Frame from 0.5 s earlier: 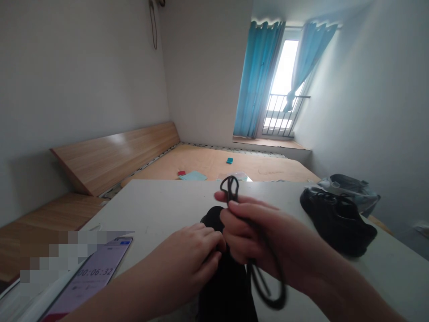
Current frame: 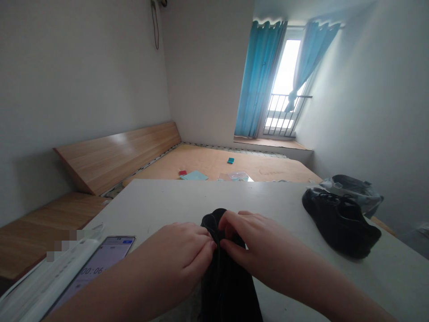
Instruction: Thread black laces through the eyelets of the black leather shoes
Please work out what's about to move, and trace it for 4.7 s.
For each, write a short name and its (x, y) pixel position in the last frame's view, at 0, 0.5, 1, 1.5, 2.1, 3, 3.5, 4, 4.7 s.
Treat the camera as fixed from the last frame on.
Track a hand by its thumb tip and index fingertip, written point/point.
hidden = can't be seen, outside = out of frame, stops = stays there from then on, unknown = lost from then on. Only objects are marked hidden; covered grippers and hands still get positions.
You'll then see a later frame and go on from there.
black leather shoe: (210, 293) (210, 298) (211, 289) (173, 217) (155, 183) (150, 183) stops
black leather shoe: (342, 224) (342, 224) (342, 224) (342, 224) (342, 224) (337, 220) (310, 233) (244, 281) (241, 253)
black shoelace: (217, 241) (216, 275) (208, 263) hidden hidden (118, 180) stops
black shoelace: (331, 199) (331, 199) (331, 199) (331, 199) (331, 199) (331, 199) (314, 206) (256, 245) (253, 216)
black insole: (235, 279) (233, 271) (232, 263) (178, 197) (153, 167) (149, 166) stops
left hand: (214, 242)/(212, 267) (219, 261)/(221, 274) (201, 258)/(212, 267) unknown
right hand: (225, 246)/(222, 241) (242, 247)/(229, 259) (243, 227)/(232, 240) (250, 210)/(240, 220) (251, 210)/(238, 217) (346, 228)/(348, 217) (323, 248)/(319, 237) (263, 294)/(247, 262) (243, 239)/(237, 240)

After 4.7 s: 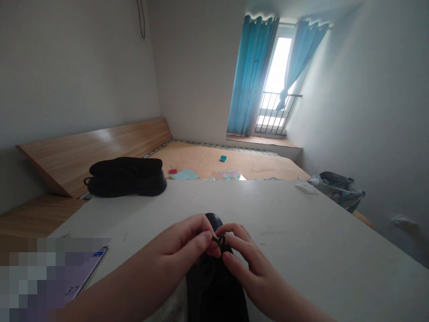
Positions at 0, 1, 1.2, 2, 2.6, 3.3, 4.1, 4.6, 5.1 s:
black leather shoe: (214, 277) (224, 282) (226, 288) (218, 282) (218, 276) (213, 282) (217, 286) (209, 275) (216, 287)
black shoelace: (221, 240) (230, 248) (228, 253) (224, 246) (229, 253) (215, 241) hidden (215, 245) (213, 252)
left hand: (213, 232)/(213, 251) (219, 278)/(231, 254) (216, 279)/(233, 245) (217, 252)/(225, 219) (209, 230)/(208, 240) (211, 216)/(210, 249) (214, 253)/(199, 312) (203, 244)/(206, 248) (208, 251)/(210, 262)
right hand: (224, 252)/(216, 253) (234, 248)/(224, 262) (235, 252)/(224, 263) (252, 243)/(255, 232) (234, 230)/(232, 240) (227, 249)/(221, 255) (268, 205)/(270, 225) unknown

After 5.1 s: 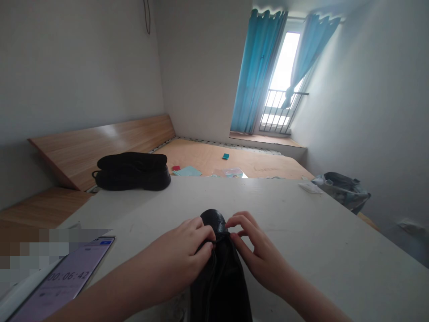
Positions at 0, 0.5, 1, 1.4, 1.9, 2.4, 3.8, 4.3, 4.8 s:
black leather shoe: (220, 276) (216, 272) (224, 278) (222, 275) (221, 275) (220, 267) (221, 267) (221, 267) (231, 270)
black shoelace: (222, 238) (210, 202) (228, 242) (248, 223) (229, 219) (141, 261) (235, 199) (224, 206) (264, 230)
left hand: (213, 242)/(215, 253) (198, 201)/(201, 219) (207, 261)/(209, 259) (207, 251)/(221, 251) (213, 218)/(214, 229) (159, 165)/(210, 205) (202, 208)/(193, 224) (204, 194)/(200, 220) (231, 279)/(246, 250)
right hand: (232, 234)/(224, 236) (231, 235)/(226, 243) (240, 229)/(237, 246) (273, 201)/(278, 223) (241, 227)/(252, 238) (229, 231)/(229, 240) (275, 194)/(278, 207) (256, 214)/(246, 216) (259, 214)/(253, 215)

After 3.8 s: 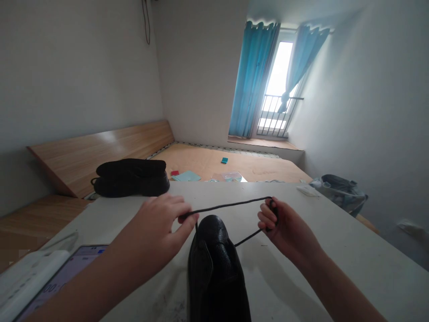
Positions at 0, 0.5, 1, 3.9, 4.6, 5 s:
black leather shoe: (217, 273) (217, 273) (228, 276) hidden (191, 296) (185, 296)
black shoelace: (231, 205) (220, 212) (261, 235) (233, 228) stops
black insole: hidden hidden hidden (219, 222) (219, 276) (218, 269)
left hand: (199, 215)/(190, 231) (200, 201)/(197, 226) (228, 284)/(242, 255) unknown
right hand: (269, 198)/(273, 211) (252, 219)/(243, 221) (255, 218)/(249, 220) (255, 176)/(253, 179) (223, 262)/(212, 274) (245, 271)/(203, 300)

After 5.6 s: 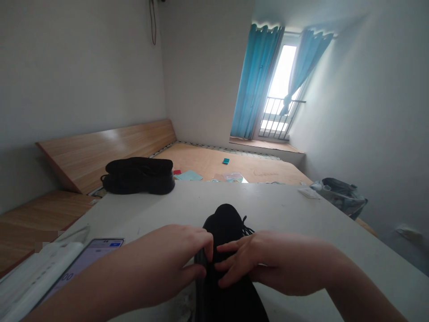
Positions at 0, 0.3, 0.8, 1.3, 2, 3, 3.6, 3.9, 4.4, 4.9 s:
black leather shoe: (202, 291) (200, 285) (209, 298) (214, 300) (202, 292) (206, 302) (202, 298) (197, 258) (173, 231) (128, 208)
black shoelace: (247, 227) (247, 227) (247, 227) (264, 242) (217, 217) (234, 284) (211, 267) (195, 224) hidden hidden
black insole: (233, 265) (225, 256) (236, 262) (245, 267) (227, 272) (231, 281) (226, 265) (190, 219) (169, 201) (126, 184)
left hand: (200, 269)/(208, 267) (199, 268)/(208, 270) (214, 280)/(225, 268) (214, 282)/(226, 265) (203, 281)/(211, 263) (211, 276)/(209, 267) (195, 260)/(207, 267) (172, 228)/(178, 231) (148, 208)/(158, 209) (194, 259)/(211, 234)
right hand: (254, 267)/(213, 292) (246, 307)/(219, 317) (258, 245)/(239, 210) (236, 234)/(238, 232) (212, 237)/(204, 225) (225, 257)/(219, 267) (237, 201)/(228, 208) (239, 184)/(230, 192) (186, 242)/(197, 210) (151, 215)/(163, 195)

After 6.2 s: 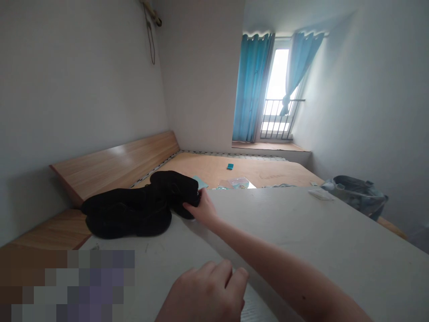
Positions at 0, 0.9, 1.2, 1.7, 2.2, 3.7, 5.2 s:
black leather shoe: (178, 200) (232, 311) (227, 302) (217, 317) (214, 314) (214, 317) (237, 302)
black shoelace: hidden (219, 260) (221, 269) (224, 289) (261, 253) (248, 225) (290, 258)
black insole: (175, 183) (243, 276) (237, 284) (238, 288) (235, 278) (235, 278) (228, 225)
left hand: (221, 295)/(238, 285) (216, 253)/(215, 267) (206, 258)/(210, 259) (202, 259)/(205, 255) (203, 260)/(209, 268) (204, 256)/(209, 255) (214, 224)/(223, 201)

